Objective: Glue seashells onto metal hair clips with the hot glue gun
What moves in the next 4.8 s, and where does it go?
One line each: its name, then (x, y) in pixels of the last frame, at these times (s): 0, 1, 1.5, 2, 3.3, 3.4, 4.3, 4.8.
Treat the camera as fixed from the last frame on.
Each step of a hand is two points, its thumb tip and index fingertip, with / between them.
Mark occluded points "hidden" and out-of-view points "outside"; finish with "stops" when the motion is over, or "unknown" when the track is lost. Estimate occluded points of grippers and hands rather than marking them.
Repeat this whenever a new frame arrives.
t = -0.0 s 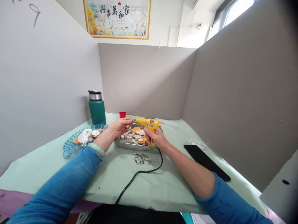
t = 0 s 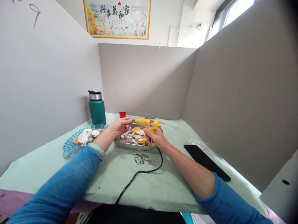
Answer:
yellow hot glue gun: (149, 125) (149, 125) (149, 125) (149, 125) (142, 130) (143, 129) (153, 120) (152, 122)
small metal hair clip: (132, 121) (131, 119) (131, 119) (132, 119) (129, 117) (129, 118) (131, 119) (138, 124)
left hand: (133, 121)/(133, 119) (133, 121)/(133, 119) (132, 121)/(132, 119) (133, 121)/(133, 119) (130, 119)/(130, 117) (130, 119)/(130, 117) (132, 120)/(131, 118) (139, 125)/(138, 123)
right hand: (145, 129)/(148, 140) (144, 129)/(147, 140) (144, 130)/(148, 141) (144, 130)/(148, 141) (141, 140)/(143, 135) unknown

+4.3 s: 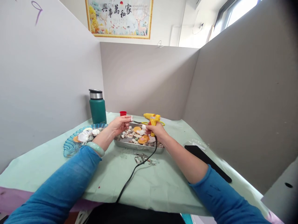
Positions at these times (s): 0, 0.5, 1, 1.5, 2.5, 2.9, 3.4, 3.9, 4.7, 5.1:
small metal hair clip: (132, 118) (139, 124) (139, 125) (139, 125) (138, 124) (137, 125) (137, 125) (137, 124) (134, 123) (133, 123)
small white seashell: (144, 127) (142, 123) (141, 124) (140, 124) (139, 124) (138, 125) (138, 124) (138, 124) (135, 123) (134, 123)
left hand: (133, 120)/(132, 118) (140, 125)/(138, 123) (141, 125)/(139, 124) (141, 126)/(139, 125) (139, 125)/(137, 124) (136, 126)/(136, 126) (140, 126)/(136, 125) (139, 126)/(135, 124) (136, 123)/(133, 121) (134, 124)/(132, 122)

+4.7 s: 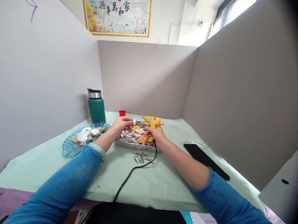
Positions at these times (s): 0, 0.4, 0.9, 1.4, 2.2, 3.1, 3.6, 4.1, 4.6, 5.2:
small metal hair clip: (133, 122) (132, 123) (108, 121) (96, 128) hidden hidden hidden hidden hidden hidden
small white seashell: (135, 122) (133, 123) (109, 121) (96, 128) stops
small pinkish seashell: hidden hidden hidden hidden hidden (140, 129) (143, 127) (134, 119) (131, 118) (131, 118)
left hand: (135, 122)/(133, 121) (133, 124)/(131, 122) (109, 122)/(108, 120) (96, 129)/(96, 126) (131, 131)/(132, 131) (142, 130)/(140, 132) (144, 128)/(142, 128) (135, 120)/(135, 120) (132, 118)/(131, 117) (132, 118)/(132, 117)

